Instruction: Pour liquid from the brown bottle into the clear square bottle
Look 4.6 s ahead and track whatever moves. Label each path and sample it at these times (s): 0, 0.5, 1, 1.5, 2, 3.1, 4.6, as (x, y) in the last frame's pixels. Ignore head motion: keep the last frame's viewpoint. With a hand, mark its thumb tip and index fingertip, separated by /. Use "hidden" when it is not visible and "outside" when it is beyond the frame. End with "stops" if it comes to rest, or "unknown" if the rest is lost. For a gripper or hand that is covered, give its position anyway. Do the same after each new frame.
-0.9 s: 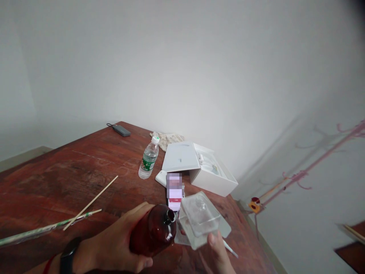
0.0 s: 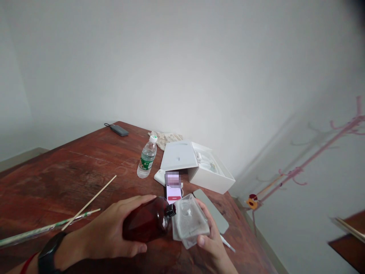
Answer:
brown bottle: (147, 221) (147, 222) (148, 225) (150, 227) (151, 230) (152, 232) (152, 232)
clear square bottle: (192, 219) (193, 220) (195, 221) (198, 223) stops
left hand: (144, 254)/(158, 201) (140, 255)/(156, 200) (141, 260)/(161, 206) (143, 261)/(161, 207) (144, 268)/(159, 207) outside/(163, 214) outside/(163, 214)
right hand: (201, 244)/(192, 201) (204, 241)/(192, 202) (206, 241)/(193, 202) (205, 243)/(197, 202) (206, 241)/(198, 201) (206, 246)/(199, 203) (205, 247)/(203, 205)

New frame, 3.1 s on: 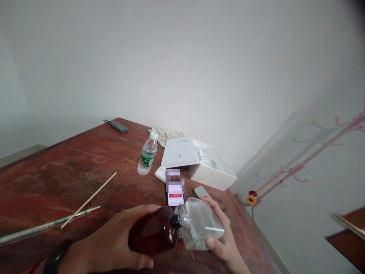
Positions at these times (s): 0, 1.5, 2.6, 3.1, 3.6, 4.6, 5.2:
brown bottle: (153, 231) (153, 231) (153, 233) (152, 234) (152, 235) (151, 238) (151, 240)
left hand: outside/(165, 212) outside/(164, 212) outside/(168, 220) outside/(168, 220) outside/(166, 225) outside/(166, 228) outside/(165, 229)
right hand: (209, 245)/(201, 200) (208, 247)/(205, 203) (207, 249)/(205, 203) (207, 249)/(204, 203) (208, 251)/(204, 204) (209, 255)/(205, 206) (211, 258)/(204, 207)

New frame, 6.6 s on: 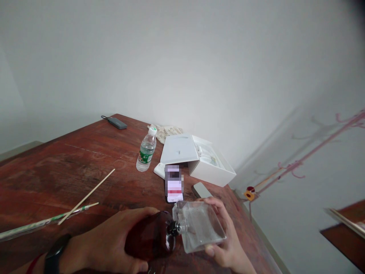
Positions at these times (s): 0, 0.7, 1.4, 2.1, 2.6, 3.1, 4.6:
brown bottle: (151, 236) (152, 235) (152, 236) (152, 236) (152, 235) (151, 230) (144, 224)
clear square bottle: (202, 226) (202, 226) (203, 226) (204, 226) (204, 225) (198, 221) (190, 230)
left hand: outside/(165, 226) outside/(162, 220) outside/(161, 221) outside/(161, 222) outside/(164, 221) (141, 267)/(161, 218) (144, 254)/(151, 203)
right hand: (210, 253)/(204, 203) (210, 253)/(206, 202) (210, 251)/(205, 202) (209, 251)/(207, 200) (208, 250)/(206, 201) (203, 245)/(203, 200) (196, 258)/(189, 208)

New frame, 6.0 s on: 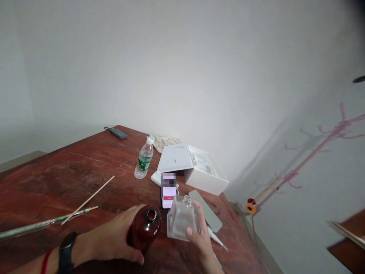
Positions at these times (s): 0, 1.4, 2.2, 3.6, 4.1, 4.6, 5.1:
left hand: (146, 273)/(155, 218) (146, 272)/(156, 220) (148, 271)/(155, 225) (147, 272)/(157, 218) (143, 270)/(155, 212) (138, 242)/(148, 201) (134, 241)/(147, 205)
right hand: (188, 231)/(188, 201) (181, 242)/(184, 202) (180, 245)/(183, 203) (179, 245)/(182, 203) (180, 241)/(181, 202) (180, 242)/(179, 202) (178, 245)/(180, 203)

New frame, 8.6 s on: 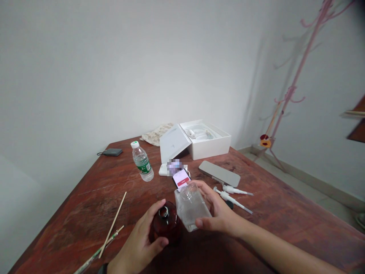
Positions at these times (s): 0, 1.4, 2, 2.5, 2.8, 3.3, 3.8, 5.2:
left hand: (165, 242)/(163, 203) (172, 243)/(166, 202) (172, 242)/(165, 203) (172, 247)/(168, 202) stops
right hand: (195, 229)/(187, 187) (200, 227)/(190, 186) stops

